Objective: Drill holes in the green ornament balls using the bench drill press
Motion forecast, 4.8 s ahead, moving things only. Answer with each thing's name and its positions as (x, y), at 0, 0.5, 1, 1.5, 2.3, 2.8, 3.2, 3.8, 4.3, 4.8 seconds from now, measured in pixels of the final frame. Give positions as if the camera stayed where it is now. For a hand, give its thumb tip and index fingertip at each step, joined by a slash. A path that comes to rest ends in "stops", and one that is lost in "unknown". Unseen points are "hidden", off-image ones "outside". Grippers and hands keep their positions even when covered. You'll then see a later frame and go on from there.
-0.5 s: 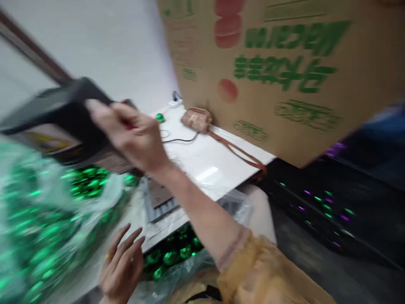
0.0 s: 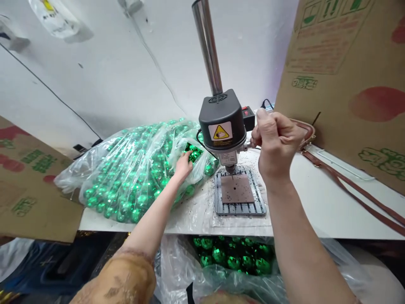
drill press feed lever: (252, 144) (251, 142) (250, 144) (251, 145) (252, 145) (251, 144) (251, 142) (249, 148) (250, 151) (252, 152)
green ornament ball: (193, 155) (195, 153) (212, 183) (223, 182) (229, 180) (232, 182) (234, 183) stops
left hand: (191, 161)/(195, 154) (199, 150)/(197, 147) (215, 180)/(212, 174) (222, 179)/(220, 173) (231, 183)/(227, 173) (238, 186)/(231, 175) (240, 189)/(232, 176) stops
right hand: (263, 108)/(261, 139) (261, 108)/(262, 140) (259, 110)/(262, 140) (261, 111)/(262, 139) (260, 110)/(264, 138) (259, 111)/(264, 139) (254, 101)/(260, 131) (265, 135)/(268, 162) (264, 148)/(276, 170) (262, 158)/(277, 177)

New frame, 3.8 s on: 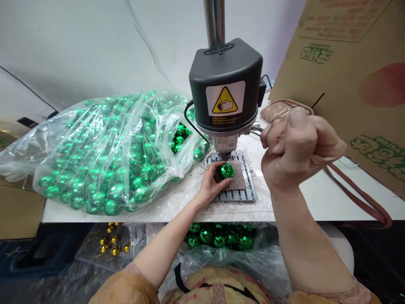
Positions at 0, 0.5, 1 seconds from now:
right hand: (296, 110)/(286, 152) (284, 132)/(290, 162) (277, 145)/(288, 170)

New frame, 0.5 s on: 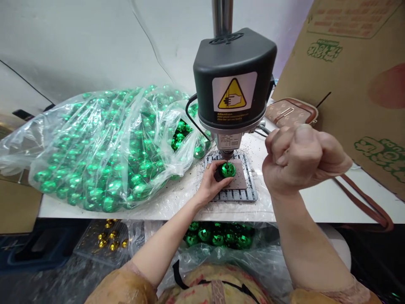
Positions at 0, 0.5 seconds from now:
right hand: (296, 131)/(298, 163) (286, 145)/(295, 171)

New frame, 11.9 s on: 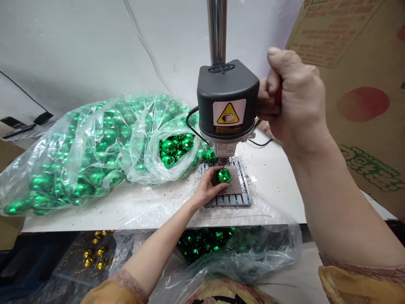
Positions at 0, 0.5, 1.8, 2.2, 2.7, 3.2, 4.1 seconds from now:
drill press feed lever: (271, 103) (259, 137) (258, 143) (257, 133) (256, 132) (257, 133) (260, 132)
green ornament ball: (224, 177) (225, 176) (224, 177) (222, 221) hidden hidden hidden
green ornament ball: (211, 156) (211, 156) (211, 156) (211, 156) (211, 156) (212, 173) (223, 175)
left hand: (230, 184)/(224, 168) (230, 184)/(223, 169) (229, 184)/(222, 169) (225, 230)/(221, 212) (213, 162)/(211, 152) (216, 179)/(212, 164) (230, 182)/(222, 168)
right hand: (270, 46)/(279, 93) (275, 118)/(277, 157) (265, 149)/(287, 173) (273, 94)/(283, 130) (276, 96)/(283, 133) (278, 93)/(285, 131) (277, 92)/(285, 133)

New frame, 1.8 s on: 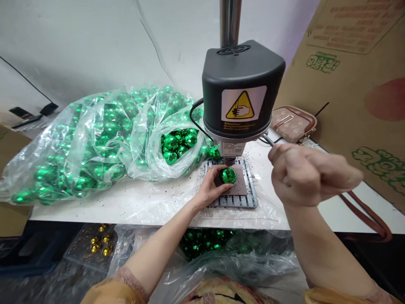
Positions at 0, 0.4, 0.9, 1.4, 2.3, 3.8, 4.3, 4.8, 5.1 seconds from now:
drill press feed lever: (272, 144) (274, 132) (273, 131) (274, 132) (278, 132) (272, 144) (275, 135) (274, 131) (273, 131)
green ornament ball: (228, 177) (224, 223) hidden hidden hidden hidden hidden hidden hidden
green ornament ball: (215, 153) (215, 153) (215, 153) (215, 173) (227, 175) (229, 176) (228, 176) (208, 251) hidden
left hand: (234, 185)/(227, 168) (227, 233)/(223, 214) (217, 160)/(215, 150) (220, 179)/(216, 163) (234, 182)/(226, 167) (233, 186)/(227, 169) (234, 184)/(226, 168) (214, 240)/(216, 219) (195, 147)/(195, 138)
right hand: (282, 151)/(307, 182) (303, 81)/(310, 130) (306, 84)/(311, 133) (310, 79)/(314, 131) (308, 79)/(313, 133) (280, 160)/(305, 183) (300, 114)/(313, 158) (305, 92)/(309, 137) (303, 92)/(306, 134)

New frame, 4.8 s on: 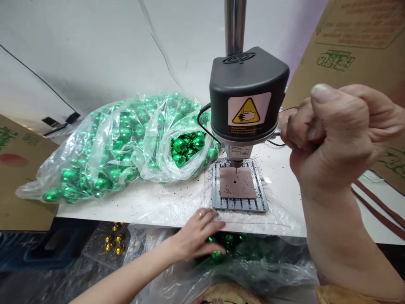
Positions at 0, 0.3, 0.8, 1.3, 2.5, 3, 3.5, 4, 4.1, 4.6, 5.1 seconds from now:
drill press feed lever: (282, 133) (280, 133) (283, 134) (288, 134) (283, 141) (281, 145) (284, 134) (282, 134) (282, 134) (283, 134) (288, 136)
green ornament ball: hidden (198, 141) (205, 149) (228, 173) (237, 178) (237, 177) (233, 180) hidden hidden hidden hidden
green ornament ball: hidden hidden hidden hidden hidden hidden hidden hidden hidden (207, 145) (228, 173)
left hand: (223, 242)/(225, 221) (203, 149)/(203, 141) (209, 153)/(203, 145) (230, 179)/(224, 168) (243, 186)/(235, 172) (243, 187)/(234, 171) (238, 187)/(229, 175) (213, 210)/(215, 201) (204, 172)/(206, 166) (212, 149)/(207, 141) (232, 175)/(227, 165)
right hand: (311, 95)/(318, 138) (310, 95)/(314, 136) (311, 94)/(318, 140) (311, 94)/(321, 142) (300, 148)/(321, 176) (287, 162)/(313, 185) (308, 97)/(316, 143) (318, 88)/(318, 135) (318, 88)/(317, 135) (314, 94)/(321, 142) (316, 91)/(323, 142)

